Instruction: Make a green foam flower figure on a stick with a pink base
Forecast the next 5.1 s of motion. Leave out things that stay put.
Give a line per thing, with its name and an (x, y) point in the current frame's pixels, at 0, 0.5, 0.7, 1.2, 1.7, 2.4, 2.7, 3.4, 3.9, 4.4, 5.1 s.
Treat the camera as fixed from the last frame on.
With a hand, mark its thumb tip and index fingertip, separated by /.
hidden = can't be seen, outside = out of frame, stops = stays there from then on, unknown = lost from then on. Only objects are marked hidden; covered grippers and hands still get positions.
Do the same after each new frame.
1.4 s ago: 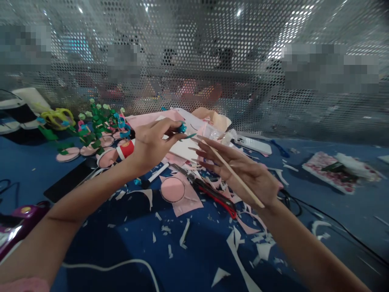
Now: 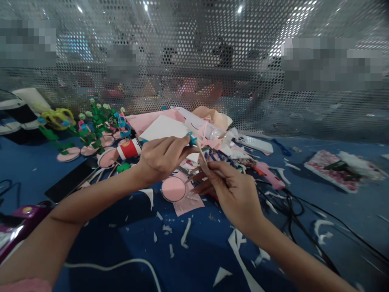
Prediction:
small teal star: (192, 140) (192, 141) (193, 142) (193, 141) (195, 141) (193, 146) stops
left hand: (201, 151)/(193, 143) (200, 150)/(192, 144) (199, 149)/(193, 145) (202, 156)/(199, 132) (187, 154)/(203, 126) (189, 148)/(196, 144) (189, 149)/(196, 145) (192, 152)/(197, 147) (193, 152)/(197, 149) (194, 155)/(199, 149) (192, 152)/(197, 145)
right hand: (203, 168)/(197, 172) (203, 169)/(197, 171) (201, 170)/(198, 173) (204, 168)/(199, 170) (211, 166)/(203, 165) (213, 167)/(202, 163) (213, 166)/(202, 164) (212, 166)/(200, 164) (214, 166)/(200, 164) (215, 165)/(200, 163) (212, 164)/(199, 164)

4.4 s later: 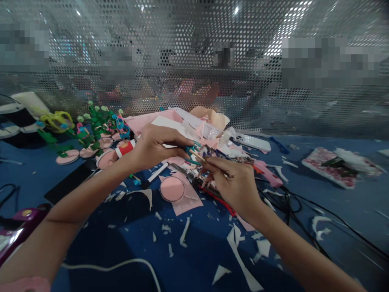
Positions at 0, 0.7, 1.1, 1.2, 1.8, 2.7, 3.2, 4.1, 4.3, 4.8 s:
small teal star: (192, 149) (190, 148) (190, 145) (190, 145) (196, 142) (190, 146) (195, 148) hidden hidden (195, 142)
thin wooden stick: (203, 161) (202, 159) (201, 160) (202, 163) (204, 183) (200, 177) (203, 180) (204, 182) (204, 182) (204, 176)
left hand: (190, 154)/(194, 149) (188, 151)/(193, 145) (194, 158)/(196, 129) (195, 162)/(196, 126) (196, 160)/(180, 145) (191, 163)/(204, 133) (192, 164)/(207, 148) (192, 165)/(205, 151) (190, 164)/(206, 152) (189, 157)/(197, 119)
right hand: (212, 164)/(197, 162) (208, 163)/(196, 163) (199, 166)/(194, 172) (198, 166)/(193, 174) (199, 170)/(195, 181) (196, 170)/(192, 181) (197, 170)/(195, 180) (198, 169)/(194, 182) (199, 170)/(195, 182) (198, 166)/(194, 177)

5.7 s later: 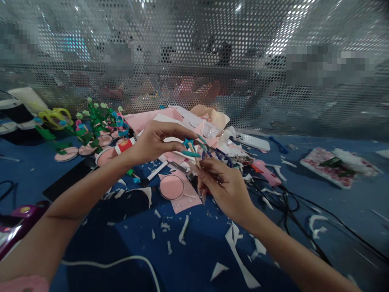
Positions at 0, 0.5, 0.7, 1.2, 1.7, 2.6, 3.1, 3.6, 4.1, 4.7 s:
small teal star: (188, 144) (189, 142) (198, 136) (191, 136) (177, 123) (188, 135) (184, 137) (179, 134) stops
thin wooden stick: (198, 167) (198, 162) (204, 158) (198, 163) (185, 149) (189, 162) (190, 162) (191, 157) stops
left hand: (193, 152)/(197, 139) (191, 159)/(200, 134) (191, 157)/(200, 126) (207, 157)/(200, 159) (193, 140)/(188, 140) (194, 151)/(198, 126) (191, 152)/(191, 124) (188, 146)/(192, 127) (184, 147)/(191, 134) (183, 148)/(197, 124)
right hand: (194, 169)/(193, 172) (197, 168)/(196, 173) (201, 165)/(200, 168) (190, 171)/(193, 171) (190, 167)/(193, 162) (181, 174)/(184, 175) (185, 174)/(187, 178) (191, 172)/(192, 177) (193, 174)/(194, 177) (194, 172)/(194, 177)

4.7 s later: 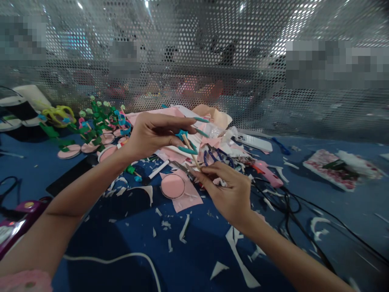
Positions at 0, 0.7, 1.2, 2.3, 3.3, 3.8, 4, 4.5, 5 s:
small teal star: (182, 133) (201, 124) (191, 130) (190, 132) (178, 140) (185, 133) (191, 132) (193, 143) (195, 144)
thin wooden stick: (194, 157) (201, 154) (194, 159) (194, 159) (189, 158) (193, 156) (193, 160) (197, 161) (198, 163)
left hand: (186, 147)/(201, 123) (164, 104)/(164, 103) (195, 148)/(200, 123) (177, 123)/(175, 106) (180, 151)/(189, 121) (178, 155)/(189, 111) (179, 128)/(178, 117) (182, 145)/(197, 129) (190, 158)/(189, 145)
right hand: (196, 171)/(197, 176) (196, 166)/(196, 169) (189, 172)/(189, 173) (189, 169)/(191, 172) (191, 171)/(191, 175) (191, 169)/(192, 173) (189, 169)/(190, 172) (195, 165)/(194, 173) (195, 166)/(195, 175)

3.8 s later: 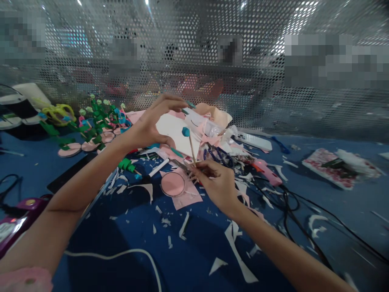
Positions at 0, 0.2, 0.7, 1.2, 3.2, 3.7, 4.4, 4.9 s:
small teal star: (185, 131) (191, 130) (193, 141) (195, 142) hidden hidden (187, 148) (187, 148)
thin wooden stick: (193, 154) (193, 158) (196, 160) (198, 162) hidden hidden (188, 168) (188, 168)
left hand: (178, 153)/(190, 110) (179, 126)/(178, 115) (182, 143)/(197, 127) (190, 156)/(189, 143) unknown
right hand: (191, 167)/(191, 171) (189, 166)/(190, 170) (195, 163)/(194, 172) (195, 164)/(195, 173) (172, 159)/(167, 157) (174, 158)/(168, 147) (231, 164)/(227, 161) (228, 167)/(224, 150)

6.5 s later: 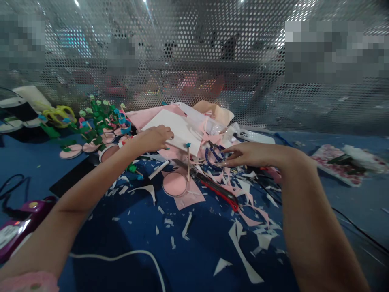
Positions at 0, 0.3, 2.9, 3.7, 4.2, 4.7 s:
larger teal foam piece: hidden hidden (155, 152) (190, 135) (215, 145) (217, 155)
small teal foam scrap: hidden hidden hidden (158, 152) (166, 146) (174, 139)
left hand: (168, 147)/(171, 139) (170, 149)/(172, 143) (157, 150)/(158, 148) (180, 124)/(181, 120) (161, 150)/(159, 146) (172, 144)/(171, 149)
right hand: (218, 165)/(223, 164) (218, 166)/(222, 162) (218, 167)/(223, 164) (185, 143)/(192, 148) (205, 145)/(222, 151) (215, 157)/(223, 159)

